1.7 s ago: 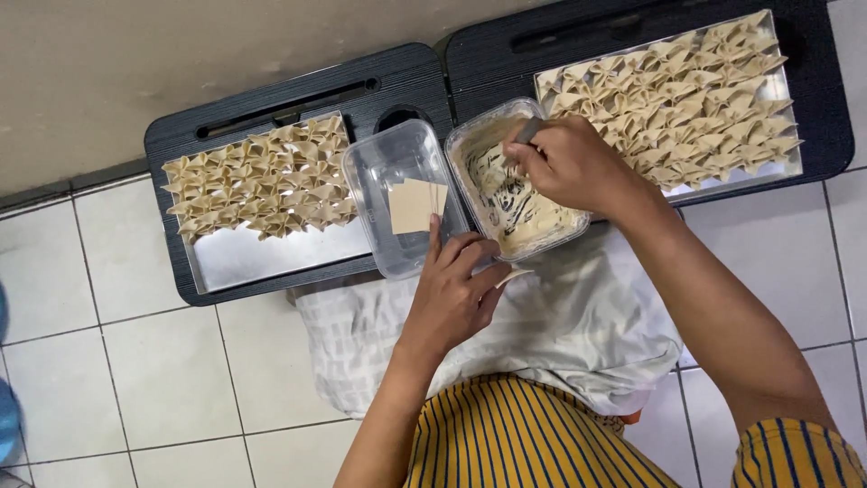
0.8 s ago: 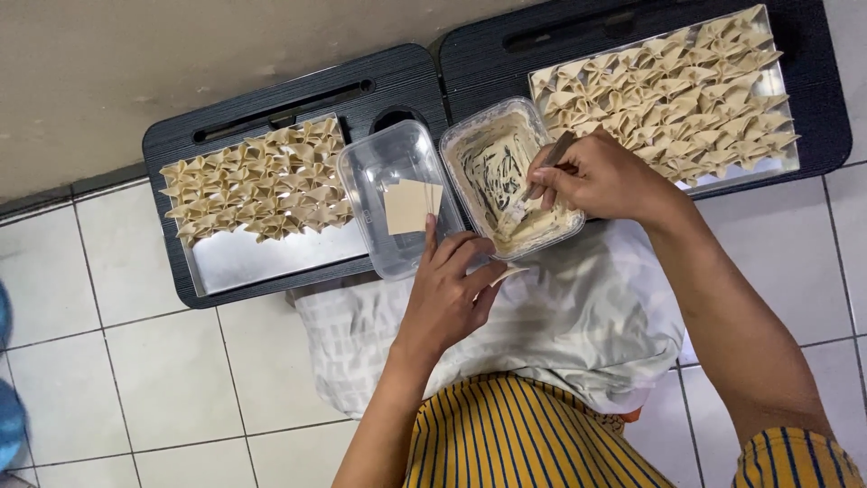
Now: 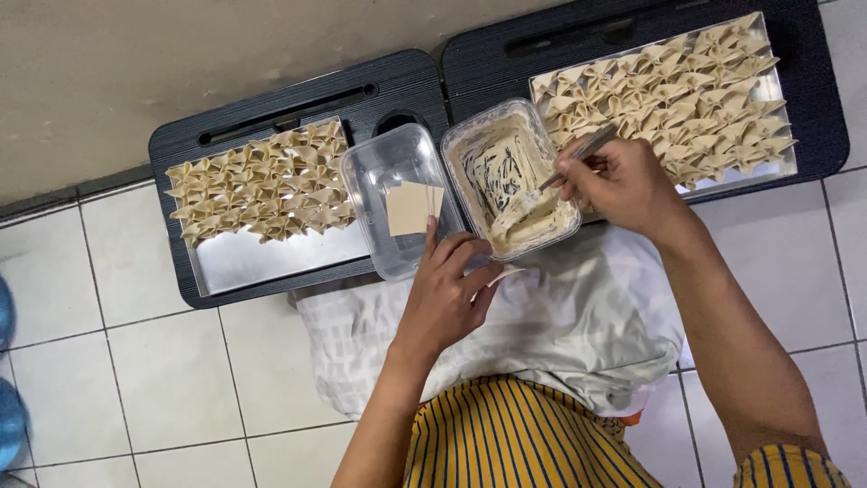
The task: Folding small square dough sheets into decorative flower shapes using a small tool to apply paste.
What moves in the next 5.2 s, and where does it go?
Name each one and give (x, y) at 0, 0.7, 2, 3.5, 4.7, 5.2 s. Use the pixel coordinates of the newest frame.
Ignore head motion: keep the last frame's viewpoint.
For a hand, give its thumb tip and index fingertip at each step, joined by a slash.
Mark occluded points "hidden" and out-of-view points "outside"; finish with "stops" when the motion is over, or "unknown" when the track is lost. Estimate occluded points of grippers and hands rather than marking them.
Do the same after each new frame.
metal fork: (555, 178) (547, 185) (546, 189) (572, 183) (555, 198) (568, 194)
right hand: (565, 164)/(559, 170) (557, 177)/(548, 181) (544, 183)/(539, 187) (585, 164)/(579, 171) (566, 186)/(552, 195) (585, 178)/(572, 186)

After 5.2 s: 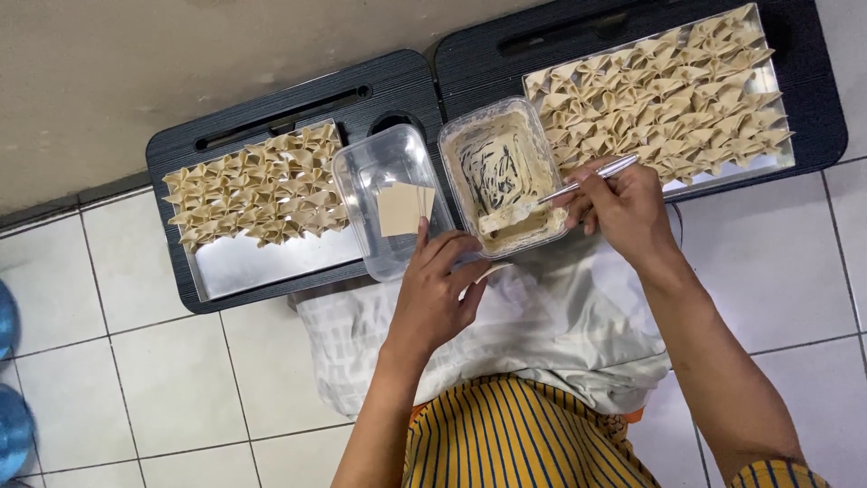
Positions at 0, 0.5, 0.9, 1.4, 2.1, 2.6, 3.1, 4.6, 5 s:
metal fork: (564, 191) (585, 177) (609, 166) (630, 161) (581, 210) (588, 231) (596, 255) (553, 184) (544, 176)
square dough sheet: (493, 268) (494, 269) (498, 268) (476, 250) (476, 264) (462, 261) (455, 257) (502, 272) (499, 270)
left hand: (485, 273)/(490, 268) (486, 274)/(492, 267) (498, 274)/(500, 264) (469, 252)/(484, 259) (452, 261)/(472, 290) (439, 262)/(466, 280) (429, 256)/(460, 262) (490, 269)/(507, 277) (486, 268)/(505, 271)
right hand: (580, 175)/(568, 183) (610, 155)/(598, 164) (634, 144)/(625, 155) (665, 136)/(655, 151) (607, 190)/(593, 196) (627, 227)/(607, 225) (623, 262)/(608, 256) (548, 169)/(543, 181) (546, 162)/(541, 181)

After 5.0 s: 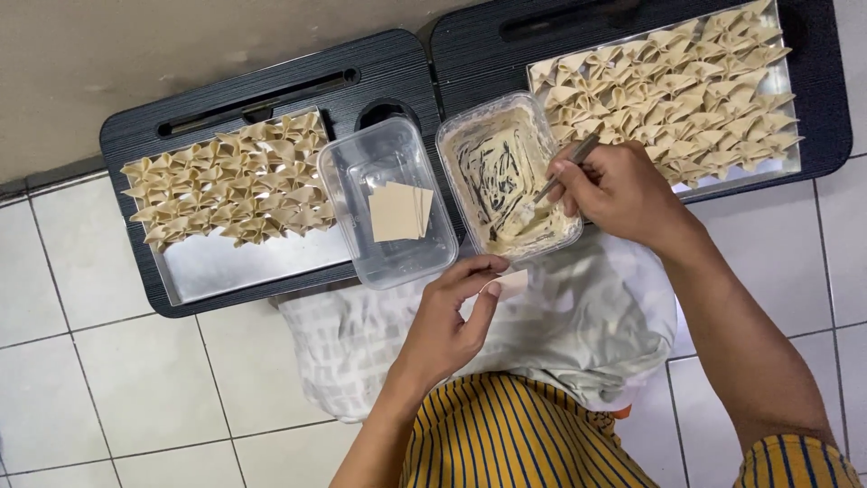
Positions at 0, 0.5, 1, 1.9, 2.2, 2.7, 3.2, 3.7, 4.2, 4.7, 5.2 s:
metal fork: (554, 182) (596, 159) (645, 150) (660, 185) (639, 205) (621, 217) (617, 266) (600, 311) (610, 307) (605, 288) (603, 311)
square dough sheet: (507, 286) (509, 286) (493, 273) (486, 257) (486, 262) (481, 269) (472, 266) (466, 264) (458, 261) stops
left hand: (493, 284)/(512, 286) (494, 286)/(516, 284) (478, 267)/(499, 301) (463, 257)/(497, 262) (460, 261)/(495, 261) (458, 266)/(486, 290) (447, 266)/(484, 266) (440, 263)/(475, 270) (429, 263)/(465, 258) (431, 262)/(464, 275) (431, 267)/(459, 289)
right hand: (556, 167)/(550, 187) (616, 133)/(602, 148) (686, 115)/(667, 136) (715, 151)/(688, 165) (695, 171)/(668, 185) (668, 193)/(641, 200) (646, 269)/(629, 260) (618, 329)/(594, 323) (621, 322)/(607, 323) (622, 301)/(602, 287) (613, 327)/(597, 312)

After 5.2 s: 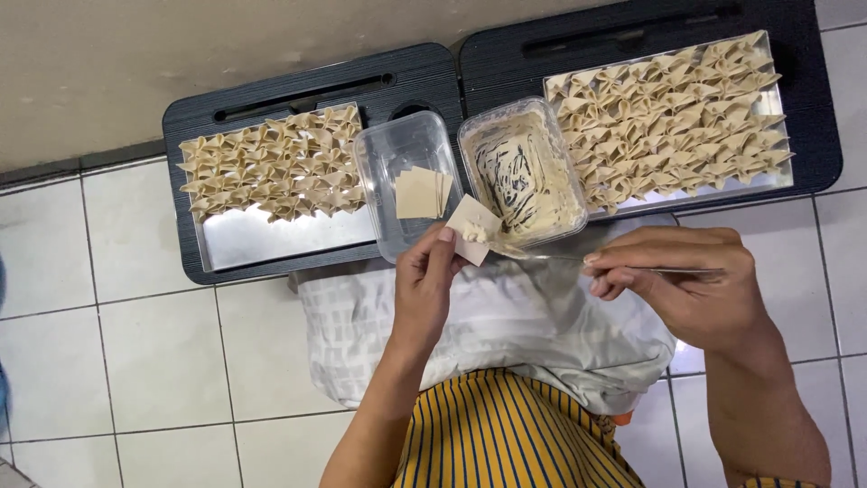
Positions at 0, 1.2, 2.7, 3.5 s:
metal fork: (599, 262) (598, 238) stops
left hand: (448, 232)/(472, 254) (453, 230)/(481, 233) (446, 227)/(478, 232) (443, 224)/(472, 243)
right hand: (608, 276)/(594, 263) (613, 244)/(600, 235) (622, 230)/(610, 223) (619, 238)/(606, 226)

